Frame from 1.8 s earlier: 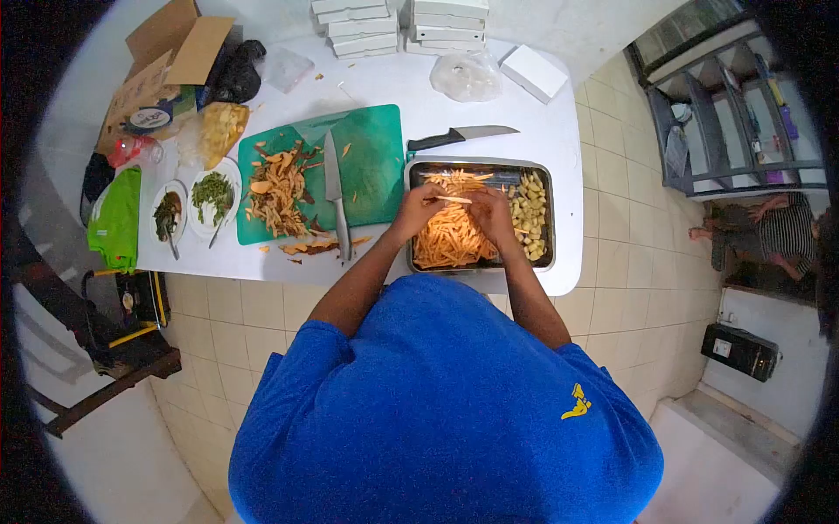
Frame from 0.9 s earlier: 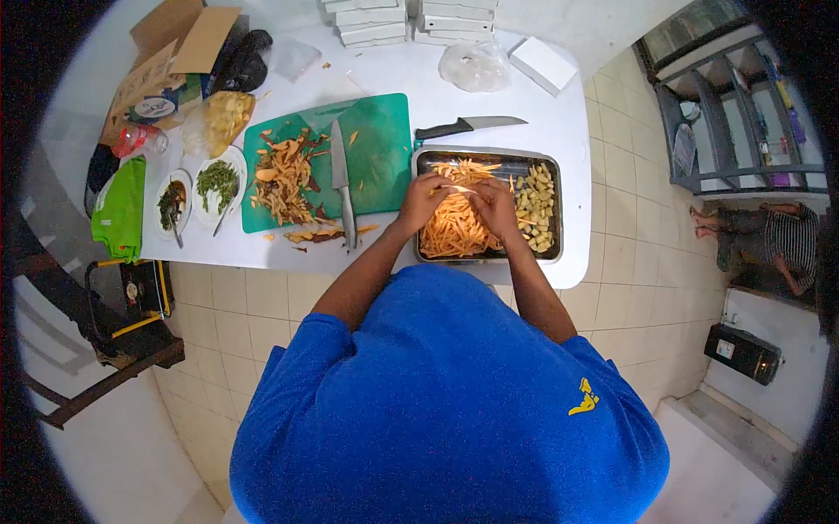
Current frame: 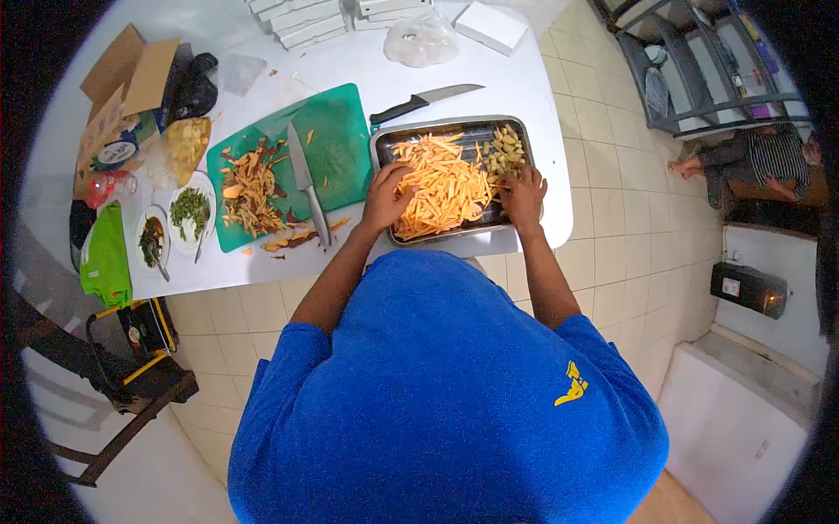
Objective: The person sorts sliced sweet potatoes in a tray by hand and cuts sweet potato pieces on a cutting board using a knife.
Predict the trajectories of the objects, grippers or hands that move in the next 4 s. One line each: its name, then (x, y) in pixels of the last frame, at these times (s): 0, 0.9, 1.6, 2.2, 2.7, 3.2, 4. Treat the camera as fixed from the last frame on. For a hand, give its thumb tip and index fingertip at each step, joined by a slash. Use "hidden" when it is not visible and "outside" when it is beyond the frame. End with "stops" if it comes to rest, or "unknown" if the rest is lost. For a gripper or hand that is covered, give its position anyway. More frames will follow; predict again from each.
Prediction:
left hand: (414, 188)/(410, 170) (424, 200)/(410, 166) (424, 200)/(409, 163) (436, 212)/(422, 159) (428, 193)/(422, 151) (426, 175)/(422, 146) (428, 178)/(425, 159)
right hand: (502, 191)/(506, 178) (503, 207)/(507, 192) (497, 202)/(498, 196) (447, 211)/(446, 154) (445, 192)/(436, 147) (446, 174)/(448, 144) (464, 160)/(459, 148)

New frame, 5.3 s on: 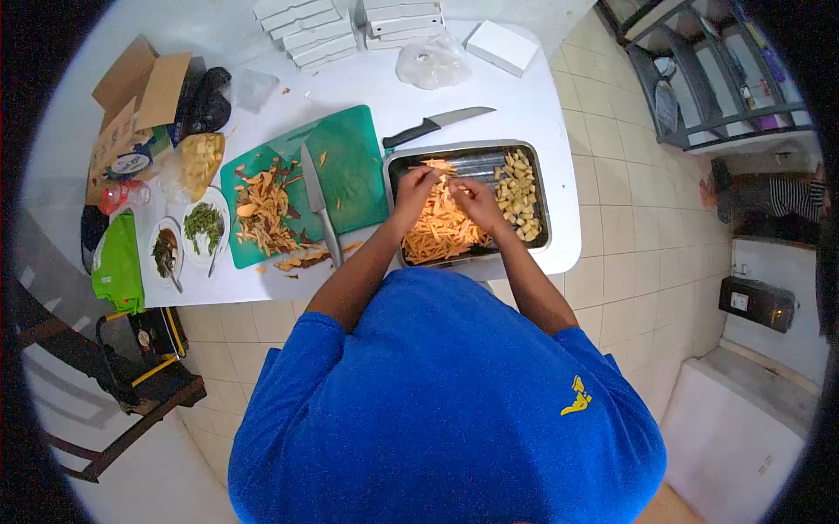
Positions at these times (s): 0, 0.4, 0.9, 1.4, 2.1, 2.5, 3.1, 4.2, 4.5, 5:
left hand: (433, 170)/(440, 175) (439, 205)/(437, 200) (445, 224)/(429, 187) (425, 187)/(408, 175) (426, 170)/(433, 170) (424, 163)/(437, 163) (438, 197)/(433, 201) (430, 183)/(420, 163) (438, 161)/(434, 154) (442, 157)/(446, 172)
right hand: (450, 187)/(448, 189) (462, 221)/(464, 216) (454, 229)/(461, 198) (475, 181)/(480, 178) (455, 165)/(444, 170) (471, 162)/(454, 162) (459, 214)/(458, 211) (472, 151)/(467, 165) (464, 154)/(466, 164) (461, 169)/(458, 179)

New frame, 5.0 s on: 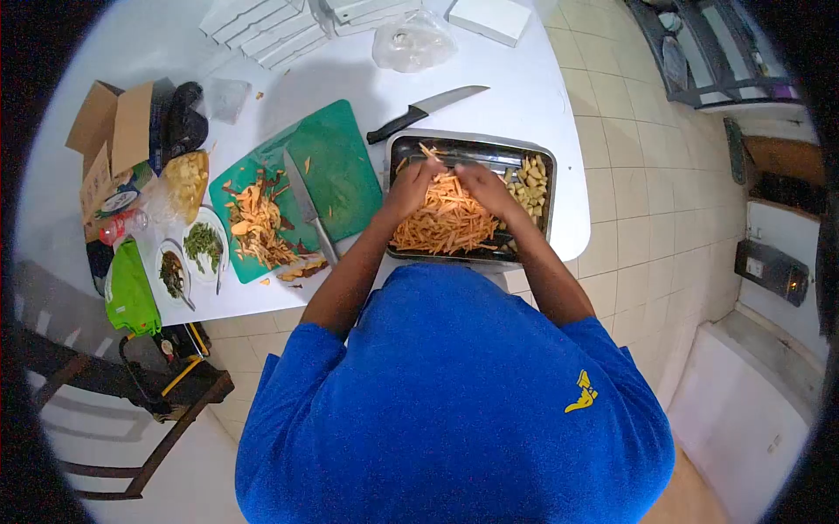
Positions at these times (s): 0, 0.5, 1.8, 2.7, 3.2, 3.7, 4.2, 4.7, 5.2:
pile of orange sweet potato strips: (446, 212) (445, 206) (441, 198) (443, 199) (443, 197) (447, 198) (440, 196) stops
left hand: (433, 161)/(440, 172) (408, 201)/(405, 191) (425, 176)/(428, 172) (433, 202)/(426, 177) (425, 187)/(425, 174) (443, 254)/(418, 203) (440, 246)/(398, 208) (417, 239)/(388, 216) (331, 252)/(326, 240)
right hand: (456, 169)/(454, 177) (473, 223)/(484, 200) (462, 191)/(446, 192) (458, 207)/(463, 186) (463, 202)/(465, 186) (484, 165)/(499, 156) (478, 174)/(477, 164) (472, 190)/(476, 178) (479, 220)/(485, 199)

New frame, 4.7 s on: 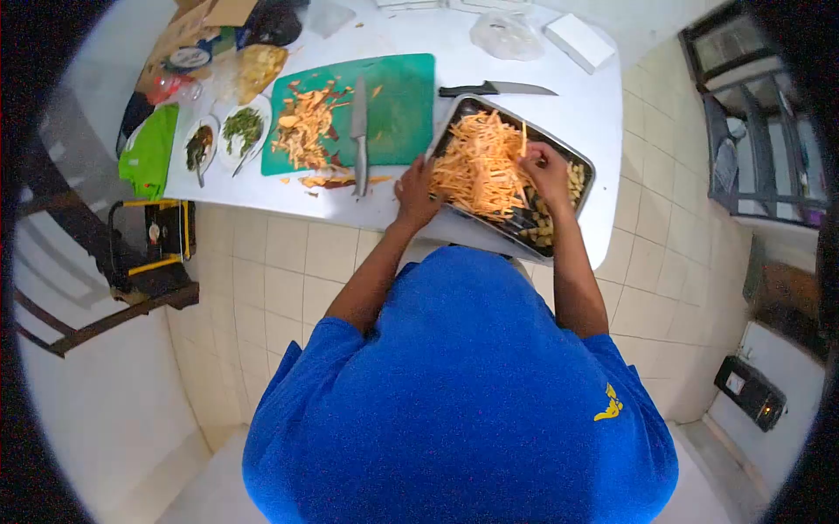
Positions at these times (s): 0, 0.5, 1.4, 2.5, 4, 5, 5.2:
large knife with silver handle: (359, 135) (359, 135) (359, 135) (350, 129) (430, 117) (420, 118) (419, 118)
small sweet potato stick: hidden hidden (370, 146) hidden (404, 110) (408, 102) (406, 101)
left hand: (447, 191)/(431, 159) (362, 174)/(363, 161) (362, 141)/(368, 146) (299, 178)/(298, 174) (400, 114)/(396, 102) (404, 109)/(401, 99) (405, 108)/(401, 99)
right hand: (518, 158)/(525, 151) (515, 185)/(525, 172) (491, 166)/(492, 156) (334, 156)/(361, 152) (429, 148)/(444, 119) (428, 153)/(425, 123) (426, 153)/(423, 122)

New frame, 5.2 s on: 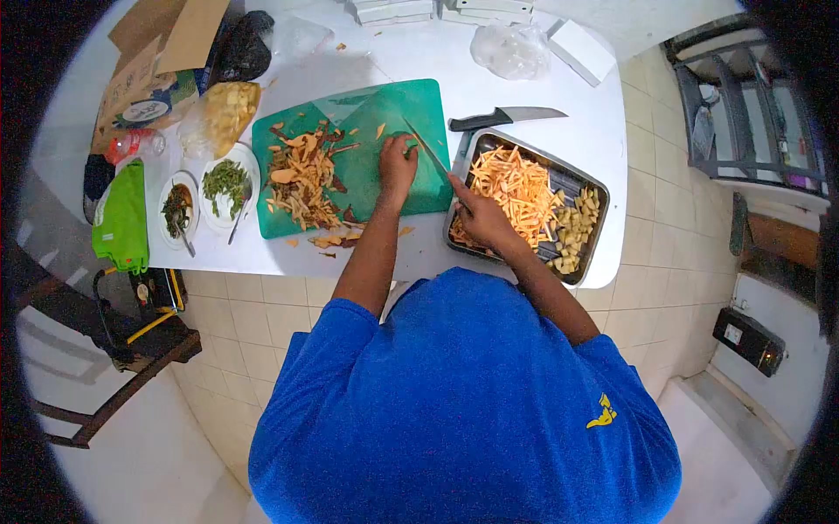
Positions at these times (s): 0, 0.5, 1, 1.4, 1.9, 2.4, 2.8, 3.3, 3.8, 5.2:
large knife with silver handle: (440, 165) (441, 165) (438, 168) (437, 166) (436, 166) (434, 169) (431, 170) (430, 179) (426, 185) (591, 237)
left hand: (416, 149)/(410, 138) (415, 149)/(410, 138) (416, 151)/(412, 137) (407, 145)/(406, 128) (404, 146)/(414, 125) (402, 152)/(415, 128) (402, 150)/(415, 127) (402, 154)/(420, 132) (401, 154)/(419, 133) (495, 184)/(502, 174)
right hand: (458, 207)/(450, 174) (458, 208)/(450, 174) (454, 211)/(445, 172) (453, 212)/(445, 172) (454, 207)/(445, 171) (448, 211)/(442, 175) (442, 217)/(437, 178) (429, 220)/(434, 183) (419, 224)/(431, 190) (569, 262)/(591, 239)

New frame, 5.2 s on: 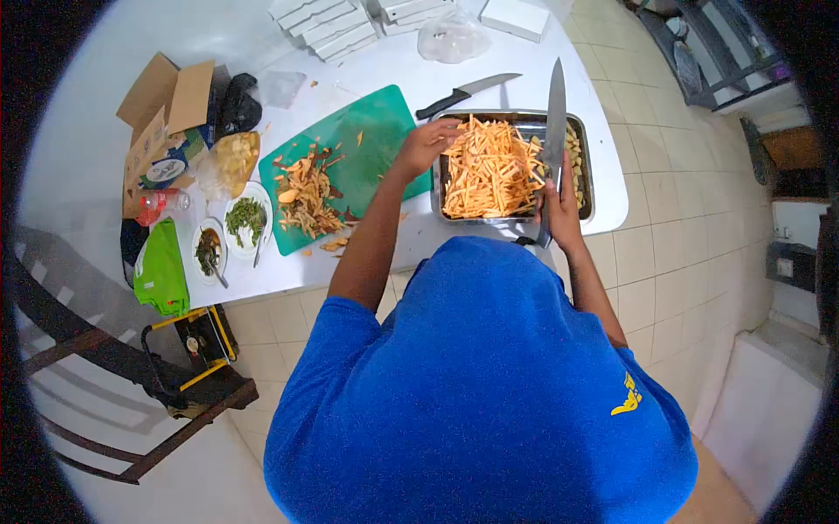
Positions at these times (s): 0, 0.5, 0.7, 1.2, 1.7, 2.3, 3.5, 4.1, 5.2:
large knife with silver handle: (554, 147) (535, 142) (517, 145) (519, 141) (568, 197) (574, 175) (567, 184) (560, 190) (549, 200)
left hand: (452, 138)/(458, 130) (384, 195)/(381, 185) (372, 204)/(367, 193) (422, 150)/(416, 135) (497, 169)/(497, 150) (513, 190)/(516, 145) (502, 174)/(496, 132) (493, 165)/(500, 147) (482, 171)/(464, 155)
right hand: (549, 184)/(564, 156) (532, 179)/(546, 150) (520, 184)/(529, 154) (527, 180)/(534, 151) (576, 229)/(576, 200) (578, 216)/(584, 190) (569, 221)/(573, 192) (564, 225)/(567, 197) (552, 233)/(557, 203)

